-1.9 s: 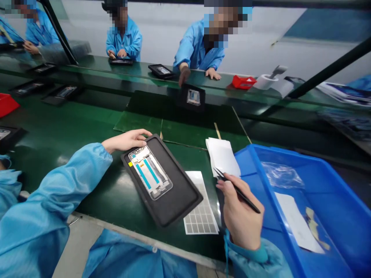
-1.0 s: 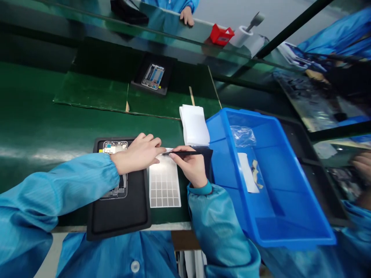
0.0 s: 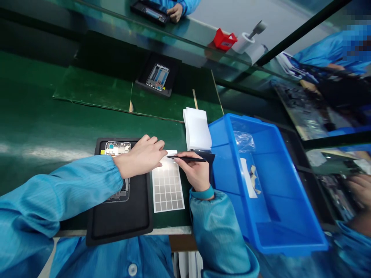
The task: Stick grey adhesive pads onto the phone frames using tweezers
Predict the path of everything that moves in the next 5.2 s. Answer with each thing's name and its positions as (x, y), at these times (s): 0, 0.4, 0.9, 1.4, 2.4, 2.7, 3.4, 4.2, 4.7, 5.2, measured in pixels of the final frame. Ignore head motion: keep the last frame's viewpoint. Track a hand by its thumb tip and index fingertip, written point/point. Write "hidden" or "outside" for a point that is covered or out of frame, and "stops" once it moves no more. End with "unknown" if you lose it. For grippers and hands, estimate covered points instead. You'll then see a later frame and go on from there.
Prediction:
black tweezers: (189, 159) (191, 159) (190, 172) (174, 170) (165, 162) (149, 159) (136, 158) stops
grey adhesive pad: hidden hidden (154, 169) (141, 170) (137, 162) (121, 162) (114, 159) stops
left hand: (160, 164)/(162, 154) (160, 163)/(162, 154) (156, 171)/(155, 170) (139, 167)/(140, 167) (121, 148)/(122, 145) (115, 143)/(115, 140) (106, 144)/(109, 144) (105, 144)/(106, 144) (104, 146)/(106, 144) (105, 165)/(109, 163)
right hand: (175, 157)/(178, 155) (180, 158)/(182, 156) (170, 170)/(177, 167) (156, 170)/(161, 165) (149, 161)/(154, 159) (131, 158)/(137, 158) (120, 157)/(124, 157) stops

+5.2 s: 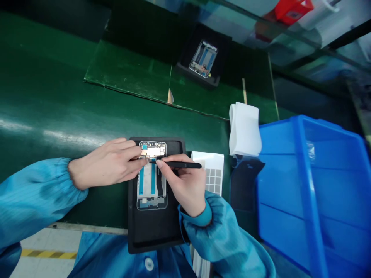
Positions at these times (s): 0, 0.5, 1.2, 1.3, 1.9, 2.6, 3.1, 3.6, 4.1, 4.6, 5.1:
black tweezers: (178, 164) (223, 175) (276, 218) (276, 218) (328, 242) (344, 229) (338, 226) (358, 234) (236, 179) (178, 153) (177, 155)
left hand: (142, 167)/(143, 163) (140, 169)/(148, 160) (155, 172)/(160, 170) (186, 173)/(186, 169) (264, 170)/(260, 165) (268, 182)/(256, 182) (265, 182)/(252, 180) (257, 175)/(242, 173) (167, 139)/(167, 135) (138, 160)/(141, 153) (138, 161)/(142, 153)
right hand: (159, 161)/(162, 161) (193, 166)/(199, 165) (260, 206)/(259, 204) (260, 206)/(259, 204) (293, 214)/(296, 215) (307, 206)/(322, 211) (300, 204)/(318, 210) (313, 205)/(331, 213) (212, 172)/(215, 173) (159, 152)/(164, 153) (158, 152)/(162, 154)

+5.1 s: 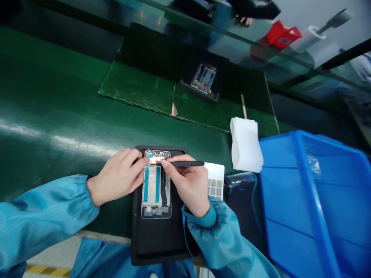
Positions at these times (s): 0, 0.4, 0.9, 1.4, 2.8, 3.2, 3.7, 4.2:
black tweezers: (181, 164) (181, 164) (181, 163) (180, 165) (224, 216) (220, 216) (225, 219) hidden
black tray with phone frame: (164, 204) (164, 204) (164, 204) (164, 204) (73, 184) hidden hidden hidden
black tray with phone frame: hidden (206, 66) (206, 66) (206, 66) (206, 66) (212, 61) (198, 62) (177, 128)
left hand: (143, 168)/(147, 161) (143, 168)/(148, 161) (143, 168)/(147, 161) (145, 174)/(151, 162) (44, 110)/(54, 112) (188, 72)/(177, 75) (166, 47)/(165, 57) (146, 88)/(142, 93)
right hand: (163, 161)/(166, 162) (163, 161)/(167, 162) (163, 161)/(166, 162) (162, 163)/(166, 163) (212, 210)/(208, 208) (212, 210)/(208, 210) (215, 213)/(209, 210) unknown

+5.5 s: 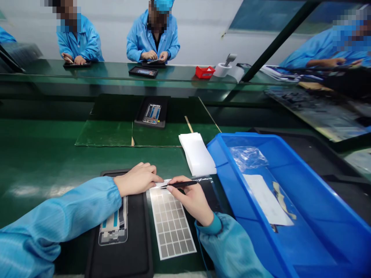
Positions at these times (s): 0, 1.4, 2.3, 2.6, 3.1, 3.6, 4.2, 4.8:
black tweezers: (180, 185) (179, 188) (182, 187) (187, 195) (165, 199) (161, 196) (134, 187) (134, 189)
grey adhesive pad: hidden hidden hidden (156, 198) (137, 202) (135, 197) (116, 193) (117, 192)
left hand: (159, 183)/(164, 182) (158, 183)/(165, 185) (157, 182)/(165, 185) (154, 188)/(157, 186) (134, 197)/(135, 200) (113, 185)/(120, 176) (101, 214)/(109, 187) (102, 215)/(109, 188)
right hand: (168, 185)/(169, 183) (168, 189)/(169, 186) (169, 188)/(173, 186) (170, 196)/(174, 192) (149, 200)/(153, 196) (145, 196)/(150, 194) (120, 190)/(125, 190) (122, 191)/(124, 191)

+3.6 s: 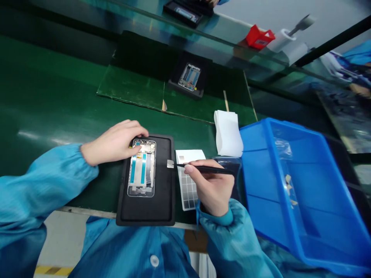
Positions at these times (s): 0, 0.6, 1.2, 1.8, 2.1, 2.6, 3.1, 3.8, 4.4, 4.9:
black tweezers: (205, 168) (169, 154) (169, 156) (169, 156) (168, 157) (198, 168) (244, 200) (283, 211) (283, 194) (276, 191)
grey adhesive pad: (170, 164) (147, 156) (147, 156) (146, 156) (146, 156) hidden hidden hidden hidden hidden
left hand: (147, 148)/(152, 140) (128, 172)/(137, 149) (130, 173)/(137, 150) (132, 175)/(140, 152) (134, 179)/(142, 158) (138, 179)/(148, 159) (135, 179)/(143, 159) (231, 172)/(232, 156) (234, 167)/(232, 167) (231, 167)/(230, 168)
right hand: (184, 165)/(188, 164) (153, 154)/(156, 155) (153, 155)/(156, 156) (153, 156)/(156, 156) (153, 156)/(155, 156) (177, 165)/(180, 164) (218, 189)/(224, 189) (260, 191)/(264, 193) (261, 181)/(271, 183) (253, 179)/(264, 181)

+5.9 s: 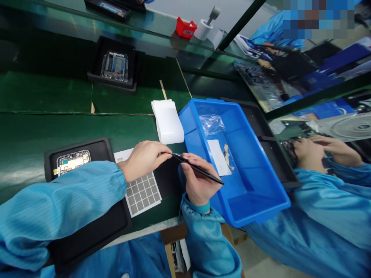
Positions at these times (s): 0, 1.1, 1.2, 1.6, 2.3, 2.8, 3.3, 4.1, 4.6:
black tweezers: (198, 168) (194, 163) (160, 160) (97, 154) (95, 156) (96, 157) (106, 152) (144, 175) (145, 178)
black tray with phone frame: (89, 201) (89, 201) (89, 201) (89, 201) (89, 201) (89, 201) (89, 201) outside outside
left hand: (170, 154)/(172, 156) (145, 142)/(146, 133) (111, 140)/(116, 134) (61, 173)/(68, 165) (62, 172)/(70, 164) (62, 174)/(70, 165) (67, 182)/(74, 168) unknown
right hand: (183, 162)/(189, 162) (171, 157)/(177, 155) (143, 158)/(148, 157) (77, 159)/(85, 158) (77, 161)/(84, 159) (79, 161)/(85, 160) (86, 155)/(92, 153) (130, 175)/(131, 175) (131, 177)/(131, 176)

